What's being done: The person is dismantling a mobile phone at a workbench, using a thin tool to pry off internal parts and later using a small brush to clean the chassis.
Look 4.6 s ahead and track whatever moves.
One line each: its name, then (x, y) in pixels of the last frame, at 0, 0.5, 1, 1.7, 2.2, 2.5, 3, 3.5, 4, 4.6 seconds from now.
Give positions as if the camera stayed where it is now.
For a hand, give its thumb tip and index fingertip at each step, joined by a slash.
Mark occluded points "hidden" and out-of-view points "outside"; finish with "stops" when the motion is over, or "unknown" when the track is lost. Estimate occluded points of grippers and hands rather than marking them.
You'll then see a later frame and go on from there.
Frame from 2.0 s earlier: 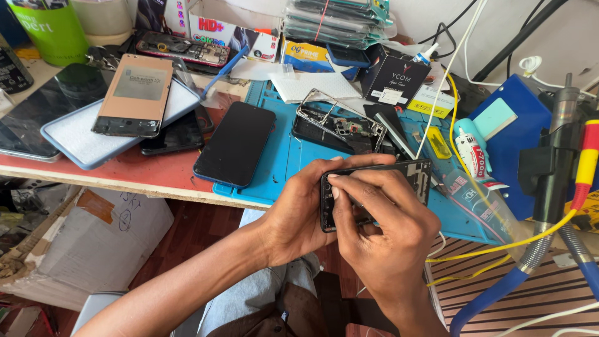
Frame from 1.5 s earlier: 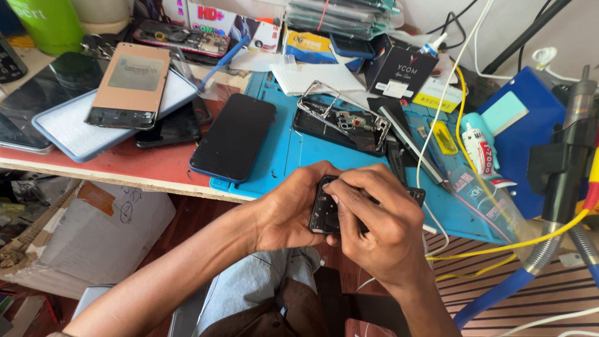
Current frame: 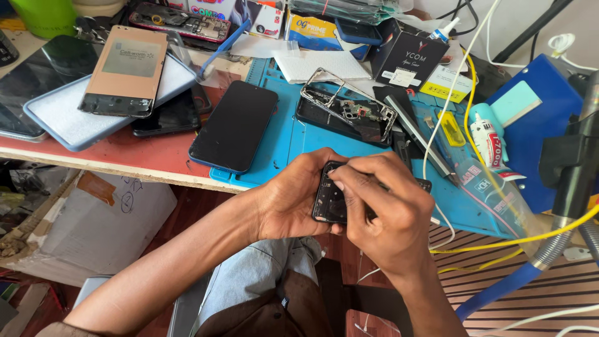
thin silver metal pry tool: (388, 198) (388, 197) (387, 197) (385, 199) (388, 197) (389, 195) (392, 193) (388, 200) (396, 185) (390, 192)
right hand: (345, 178)/(339, 168) (341, 173)/(340, 162) (345, 178)/(337, 168) (344, 176)/(339, 165) (344, 178)/(339, 167) (342, 177)/(337, 164) (350, 187)/(336, 171) (346, 177)/(339, 165) (353, 189)/(336, 173) (348, 177)/(342, 167)

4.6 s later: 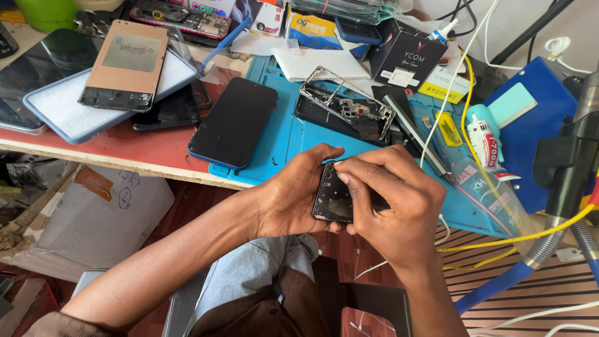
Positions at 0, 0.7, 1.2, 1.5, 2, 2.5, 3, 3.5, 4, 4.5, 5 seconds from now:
left hand: (342, 148)/(364, 192) (343, 152)/(358, 182) (343, 153)/(364, 193) (345, 150)/(365, 187) (341, 153)/(357, 177) (343, 159)/(362, 193) (344, 157)/(364, 189) (340, 154)/(361, 191) (341, 159)/(366, 193) (341, 156)/(361, 186) (348, 150)/(397, 170)
right hand: (349, 173)/(344, 162) (343, 175)/(335, 164) (349, 175)/(339, 168) (347, 173)/(342, 162) (345, 177)/(336, 163) (351, 174)/(338, 166) (346, 173)/(339, 163) (351, 178)/(336, 166) (348, 175)/(339, 168) (345, 194)/(334, 174) (419, 148)/(427, 147)

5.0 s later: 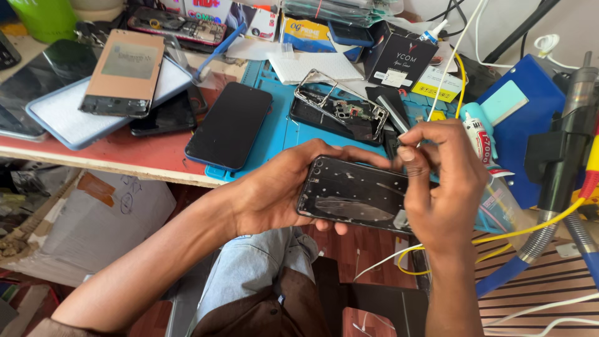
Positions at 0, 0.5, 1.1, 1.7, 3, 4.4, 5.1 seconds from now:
black phone chassis: (360, 195) (380, 180) (363, 176) (353, 173) (375, 177) (362, 180) (360, 161)
thin silver metal pry tool: hidden hidden hidden hidden hidden (417, 132) (355, 160)
left hand: (337, 148)/(386, 166) (339, 150)/(334, 128) (316, 136)/(299, 143) (305, 143)/(298, 140) (318, 148)/(340, 135) (320, 123)/(376, 151) (309, 106)/(346, 136)
right hand: (405, 144)/(412, 142) (431, 140)/(436, 134) (401, 144)/(399, 134) (374, 144)/(371, 137) (418, 139)/(424, 124) (407, 130)/(409, 115) (325, 143)/(324, 127)

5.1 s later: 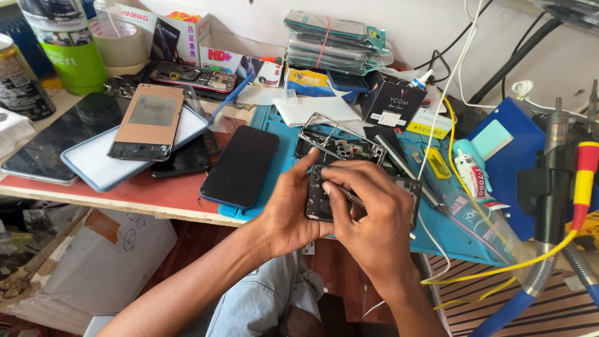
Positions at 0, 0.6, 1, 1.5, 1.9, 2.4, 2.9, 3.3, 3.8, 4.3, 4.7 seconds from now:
black phone chassis: (362, 198) (350, 187) (346, 181) (345, 182) (346, 183) (360, 203) (363, 203) (363, 203) (362, 210) (362, 207) (364, 213)
thin silver metal pry tool: (358, 199) (385, 202) (374, 201) (372, 203) (364, 200) (368, 205) (373, 209) (372, 208) (378, 210) (377, 213) (383, 211)
left hand: (313, 148)/(348, 175) (343, 174)/(347, 176) (337, 171)/(340, 174) (337, 167)/(337, 170) (326, 156)/(331, 163) (310, 139)/(360, 164) (308, 144)/(354, 173) (307, 145)/(357, 172) (321, 152)/(363, 178) (332, 161)/(364, 182) (337, 173)/(353, 194)
right hand: (329, 184)/(329, 170) (360, 185)/(364, 166) (366, 181)/(361, 160) (358, 196)/(370, 172) (356, 195)/(353, 174) (337, 189)/(336, 168) (334, 185)/(332, 173) (333, 185)/(331, 174) (340, 195)/(330, 186) (337, 191)/(334, 181) (343, 199)/(334, 187)

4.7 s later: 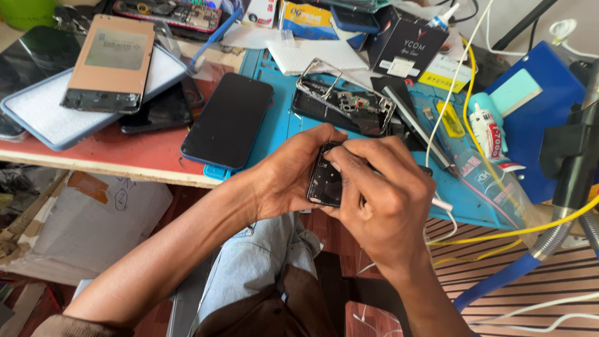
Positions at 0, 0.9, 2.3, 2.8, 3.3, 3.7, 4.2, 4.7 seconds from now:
black phone chassis: (367, 181) (368, 184) (367, 188) (364, 190) (366, 194) (364, 190) (365, 192) (367, 194)
thin silver metal pry tool: (392, 180) (383, 190) (381, 194) (378, 198) (386, 197) (384, 195) (378, 206) (388, 196)
left hand: (339, 135)/(356, 160) (337, 139)/(368, 163) (342, 139)/(368, 163) (344, 141)/(363, 163) (346, 142)/(359, 170) (339, 140)/(364, 173) (344, 144)/(354, 167) (341, 143)/(373, 172)
right hand: (345, 165)/(336, 151) (338, 166)/(337, 153) (341, 172)/(336, 157) (337, 176)/(332, 162) (341, 178)/(333, 168) (342, 173)/(338, 162) (335, 178)/(331, 169) (342, 177)/(336, 167)

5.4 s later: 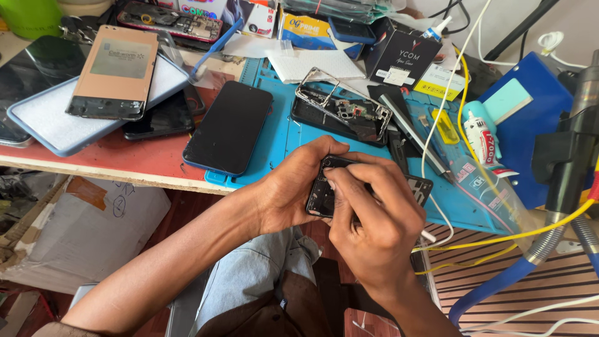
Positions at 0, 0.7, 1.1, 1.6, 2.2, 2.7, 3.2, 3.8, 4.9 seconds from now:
black phone chassis: (368, 196) (366, 200) (366, 198) (361, 189) (366, 183) (374, 182) (368, 184) (366, 177) (364, 175)
thin silver metal pry tool: (382, 205) (381, 207) (387, 198) hidden hidden hidden (399, 191) hidden hidden
left hand: (343, 147)/(363, 174) (346, 149)/(361, 172) (346, 150)/(372, 172) (344, 144)/(374, 169) (332, 163)/(333, 147) (334, 141)/(318, 147) (315, 145)/(312, 145) (323, 207)/(344, 147) (330, 202)/(348, 135)
right hand: (339, 178)/(334, 167) (338, 184)/(333, 172) (346, 185)/(334, 176) (347, 175)/(344, 163) (365, 161)/(366, 146) (367, 164)/(364, 149) (365, 165)/(361, 147) (366, 161)/(364, 145) (392, 156)/(388, 145)

